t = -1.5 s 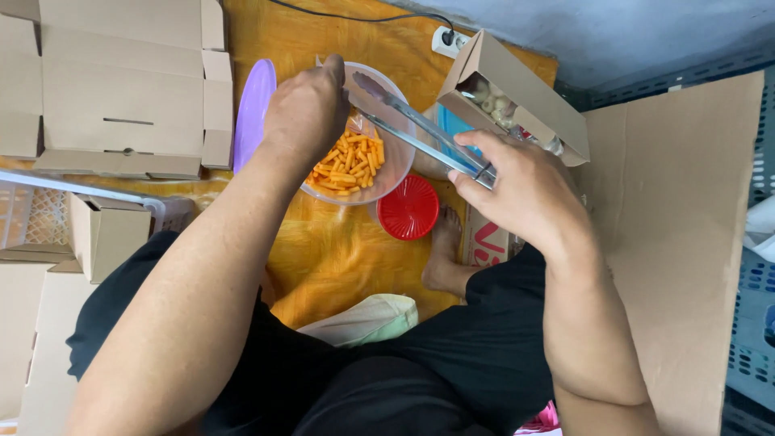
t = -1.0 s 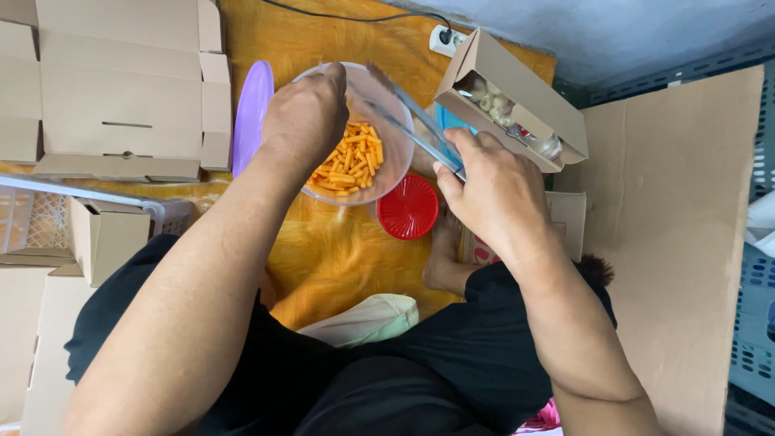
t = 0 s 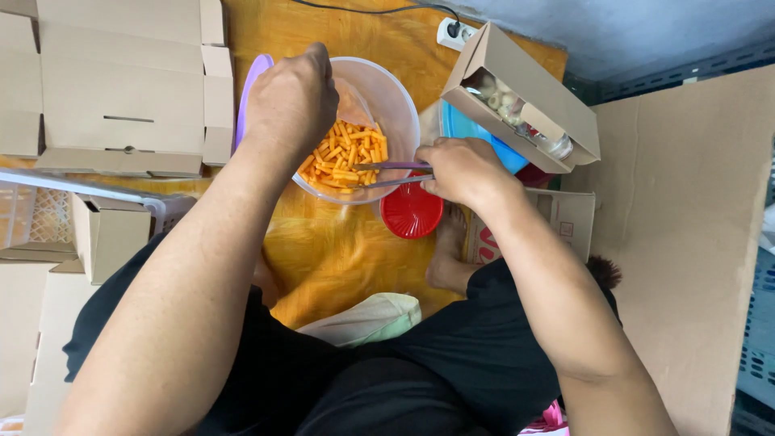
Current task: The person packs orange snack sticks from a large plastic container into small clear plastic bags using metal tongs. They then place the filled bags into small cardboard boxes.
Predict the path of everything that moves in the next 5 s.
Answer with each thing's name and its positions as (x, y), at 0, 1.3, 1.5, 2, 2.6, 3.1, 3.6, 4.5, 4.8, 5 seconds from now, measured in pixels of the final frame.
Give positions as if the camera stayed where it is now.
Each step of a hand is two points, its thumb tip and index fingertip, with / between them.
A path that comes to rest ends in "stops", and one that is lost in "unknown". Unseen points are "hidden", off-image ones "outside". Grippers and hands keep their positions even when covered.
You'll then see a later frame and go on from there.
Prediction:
metal tongs: (406, 172) (403, 163) (432, 169) (471, 135) (456, 134) (459, 142) (389, 168) stops
small clear zip bag: (348, 104) (342, 109) (338, 106) (347, 113) (343, 116) (340, 90) (340, 103) stops
left hand: (322, 79)/(315, 82) (313, 85)/(310, 84) (306, 82)/(304, 82) (310, 84)/(311, 83) (315, 85)/(314, 83) (302, 62)/(303, 64) (311, 73)/(308, 77) (315, 78)/(312, 81) (315, 80)/(311, 80) (319, 84)/(313, 81)
right hand: (426, 185)/(425, 171) (433, 173)/(423, 159) (471, 181)/(461, 164) (536, 176)/(525, 140) (520, 177)/(511, 134) (503, 177)/(497, 139) (427, 170)/(400, 163) (412, 169)/(394, 161) (419, 175)/(406, 156) (411, 182)/(405, 159)

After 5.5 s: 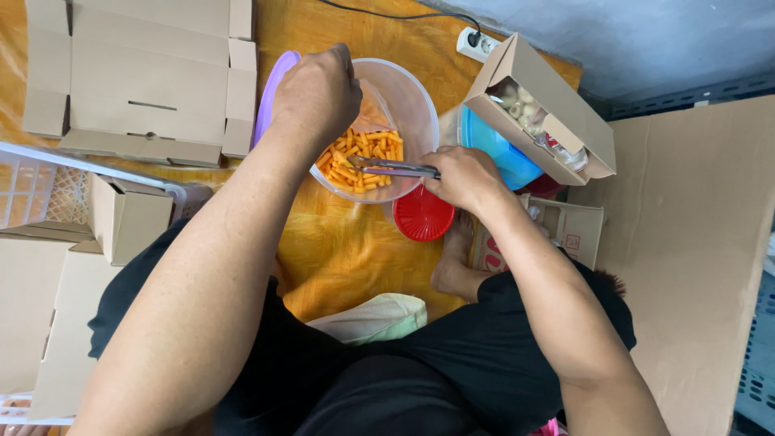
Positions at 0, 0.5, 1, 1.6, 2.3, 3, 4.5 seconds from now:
metal tongs: (402, 168) (462, 172) (498, 131) (518, 113) (402, 164) (400, 165) (492, 131)
left hand: (349, 81)/(342, 80) (339, 75)/(333, 78) (344, 73)/(338, 77) (335, 66)/(332, 66) (337, 67)/(334, 70) (344, 72)/(341, 72) (336, 68)/(331, 71)
right hand: (427, 177)/(416, 165) (513, 189)/(498, 167) (559, 177)/(553, 139) (570, 164)/(570, 124) (434, 182)/(420, 160) (419, 182)/(416, 160) (547, 166)/(540, 137)

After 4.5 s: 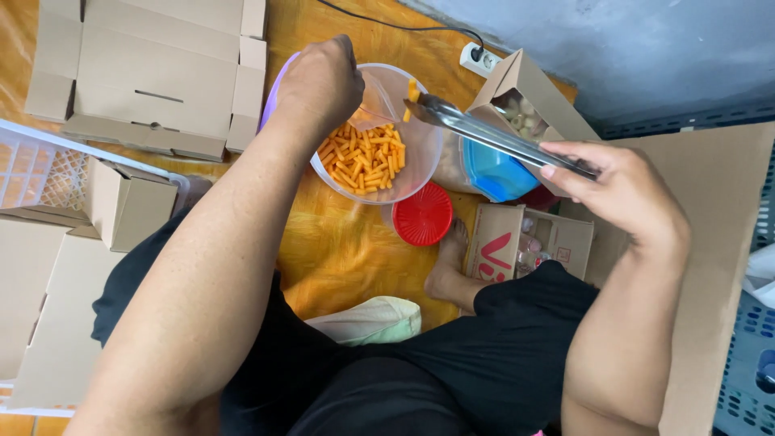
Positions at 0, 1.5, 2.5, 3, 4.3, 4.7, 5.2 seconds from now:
metal tongs: (496, 138) (506, 136) (380, 172) (377, 170) (389, 172) (425, 158) (503, 124)
left hand: (348, 70)/(343, 72) (348, 56)/(345, 57) (358, 70)/(353, 76) (359, 71)/(354, 77) (362, 77)/(356, 80) (360, 73)/(354, 77) (356, 69)/(352, 73)
right hand: (547, 173)/(541, 146) (546, 176)/(546, 143) (404, 179)/(401, 191) (402, 176)/(400, 191) (404, 182)/(406, 193) (447, 177)/(449, 185) (557, 192)/(553, 177)

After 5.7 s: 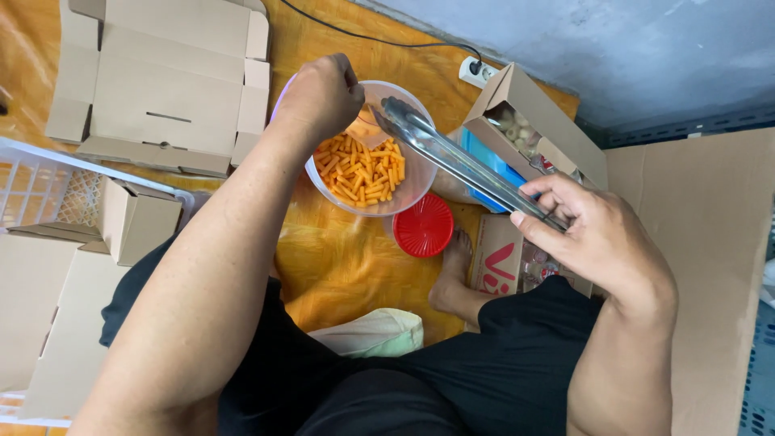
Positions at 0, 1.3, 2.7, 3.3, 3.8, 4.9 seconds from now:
metal tongs: (466, 166) (377, 171) (504, 145) (510, 145) (516, 124) (457, 166)
small clear zip bag: (366, 124) (370, 112) (379, 122) (382, 117) (375, 107) (396, 104)
left hand: (353, 88)/(350, 91) (349, 78)/(345, 83) (357, 81)/(356, 89) (368, 86)/(365, 94) (353, 71)/(353, 77) (368, 65)/(370, 69)
right hand: (521, 223)/(522, 197) (400, 187)/(398, 174) (565, 192)/(563, 160) (564, 192)/(564, 158) (571, 179)/(575, 146) (481, 190)/(488, 170)

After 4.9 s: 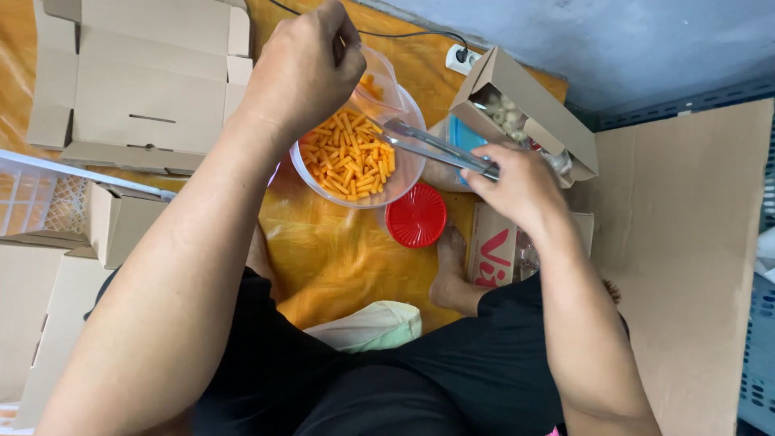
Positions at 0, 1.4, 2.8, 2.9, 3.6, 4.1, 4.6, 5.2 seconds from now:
metal tongs: (442, 150) (410, 150) (383, 156) (387, 155) (432, 153) (496, 148) (482, 154) (467, 138)
small clear zip bag: (374, 87) (356, 93) (354, 101) (353, 101) (343, 102) (337, 109) (347, 125) (352, 120)
left hand: (343, 48)/(345, 52) (325, 50)/(326, 57) (326, 59)/(329, 66) (326, 59)/(329, 66) (318, 56)/(321, 63) (316, 63)/(317, 68) (336, 82)/(336, 87) (332, 75)/(338, 83)
right hand: (467, 173)/(473, 152) (431, 167)/(438, 157) (396, 169)/(404, 168) (399, 168)/(407, 167) (463, 172)/(466, 164) (566, 195)/(558, 174) (541, 198)/(537, 173) (522, 190)/(522, 160)

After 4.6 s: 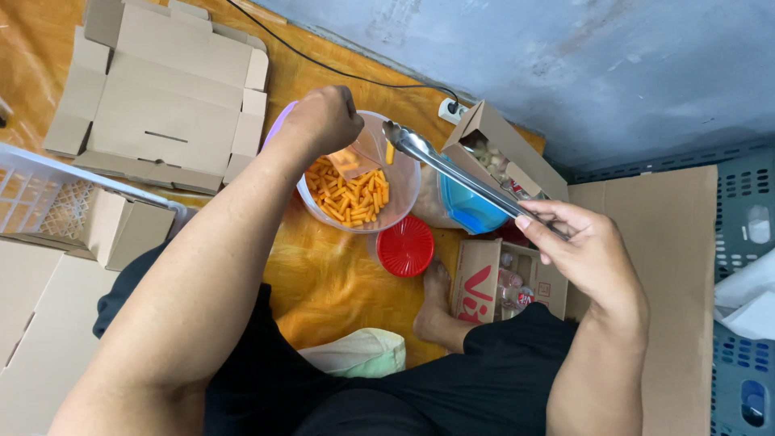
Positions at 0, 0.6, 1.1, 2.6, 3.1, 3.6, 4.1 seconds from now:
metal tongs: (472, 184) (459, 169) (508, 92) (556, 82) (536, 74) (608, 91) (578, 92)
small clear zip bag: (354, 154) (361, 148) (397, 139) (478, 152) (477, 149) (470, 172) (465, 174)
left hand: (348, 117)/(347, 121) (348, 109)/(352, 116) (377, 106)/(375, 111) (486, 159)/(479, 145) (484, 149)/(475, 139) (472, 172)/(464, 165) (462, 138)/(462, 137)
right hand: (522, 224)/(518, 203) (505, 215)/(506, 190) (520, 180)/(505, 186) (497, 163)/(500, 163) (479, 166)/(486, 169) (527, 151)/(523, 154) (512, 154)/(508, 159)

